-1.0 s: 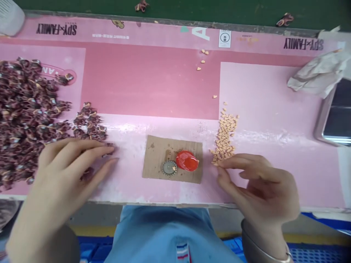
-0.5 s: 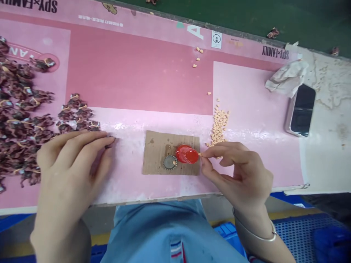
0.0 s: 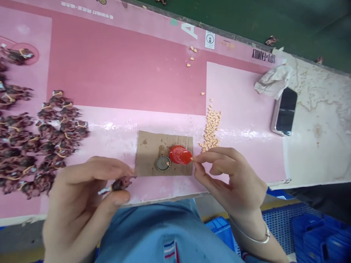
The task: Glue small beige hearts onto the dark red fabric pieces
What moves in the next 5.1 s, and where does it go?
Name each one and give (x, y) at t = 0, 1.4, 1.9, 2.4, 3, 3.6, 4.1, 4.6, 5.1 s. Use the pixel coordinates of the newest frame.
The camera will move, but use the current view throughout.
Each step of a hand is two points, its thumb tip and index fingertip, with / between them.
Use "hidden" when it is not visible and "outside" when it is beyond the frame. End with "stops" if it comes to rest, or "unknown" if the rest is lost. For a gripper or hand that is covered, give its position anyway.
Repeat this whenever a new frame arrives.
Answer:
dark red figure piece: (120, 184) (151, 166) (172, 123) outside stops
left hand: (123, 186)/(121, 178) (163, 173)/(164, 163) unknown
right hand: (199, 159)/(209, 181) (213, 174)/(218, 180) (224, 150)/(229, 147) (221, 149)/(222, 147) (228, 148)/(222, 145) (225, 145)/(224, 148) (224, 151)/(223, 149) (225, 144)/(220, 146) (187, 187)/(183, 200)

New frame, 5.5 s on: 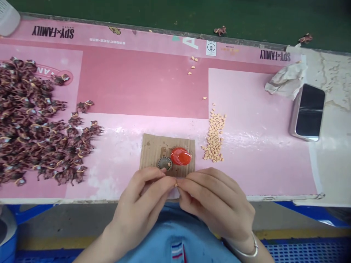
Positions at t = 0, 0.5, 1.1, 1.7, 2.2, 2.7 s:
dark red figure piece: hidden hidden (169, 179) (176, 195) (175, 184) (187, 194)
small beige heart: (176, 185) (191, 159) (192, 160) (180, 193) (180, 180) (193, 192)
left hand: (158, 180)/(174, 181) (148, 172)/(163, 169) (164, 180)/(165, 175) (171, 190)/(168, 182) (182, 182)/(168, 185) (182, 194)/(179, 192)
right hand: (184, 180)/(179, 186) (196, 159)/(189, 167) (198, 160)/(195, 167) (186, 183)/(181, 191) (192, 192)/(179, 184) (203, 187)/(191, 181)

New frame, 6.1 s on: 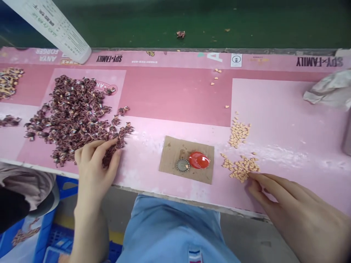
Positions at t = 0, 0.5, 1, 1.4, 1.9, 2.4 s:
dark red figure piece: hidden (136, 151) (156, 166) (179, 185) hidden hidden
small beige heart: hidden hidden (204, 196) (191, 186) (201, 184) (209, 164)
left hand: (118, 148)/(117, 140) (132, 152)/(135, 149) (194, 187)/(198, 193) (184, 181)/(189, 190) (179, 177)/(190, 183) (166, 173)/(180, 169)
right hand: (258, 186)/(253, 179) (257, 178)/(250, 176) (212, 195)/(205, 205) (198, 185)/(192, 188) (206, 177)/(203, 186) (213, 166)/(209, 169)

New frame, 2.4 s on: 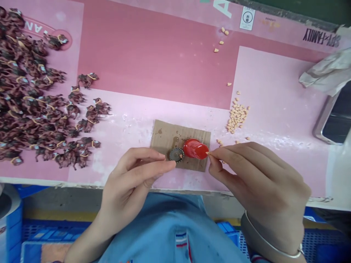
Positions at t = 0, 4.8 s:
right hand: (211, 156)/(208, 160) (237, 172)/(236, 179)

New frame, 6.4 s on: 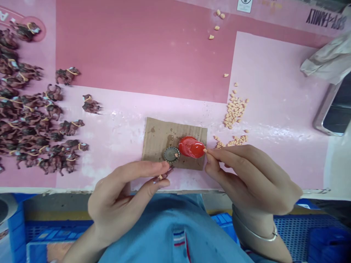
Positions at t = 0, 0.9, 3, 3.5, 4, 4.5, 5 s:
dark red figure piece: (165, 174) (175, 176) hidden hidden hidden hidden hidden
dark red figure piece: (92, 104) (92, 104) (92, 104) (92, 104) (92, 104) (95, 107) (113, 121)
small beige heart: (205, 150) (198, 180) hidden hidden hidden hidden hidden
left hand: (160, 176)/(161, 163) (165, 178)/(172, 190) unknown
right hand: (211, 151)/(203, 158) (204, 171)/(197, 183) (241, 154)/(241, 155) (242, 153)/(240, 152) (246, 154)/(235, 153) (243, 166)/(240, 163) (241, 158)/(238, 161)

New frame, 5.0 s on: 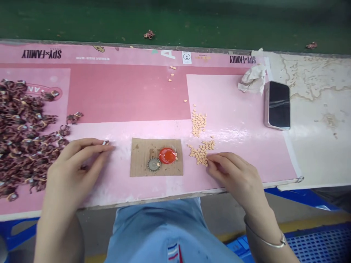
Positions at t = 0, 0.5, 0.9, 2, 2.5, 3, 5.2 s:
dark red figure piece: (105, 144) (154, 181) (145, 178) (127, 171) (123, 182) (128, 184) hidden
small beige heart: hidden (155, 191) (161, 180) (173, 158) (170, 160) (170, 153) hidden
left hand: (105, 151)/(111, 149) (148, 184)/(157, 191) (153, 189)/(154, 191) (125, 180)/(131, 169) (125, 182)/(126, 173) (123, 187)/(137, 168) unknown
right hand: (211, 160)/(209, 163) (160, 187)/(153, 190) (159, 194)/(149, 192) (180, 154)/(177, 162) (175, 160)/(172, 166) (175, 152)/(173, 160) (209, 163)/(210, 164)

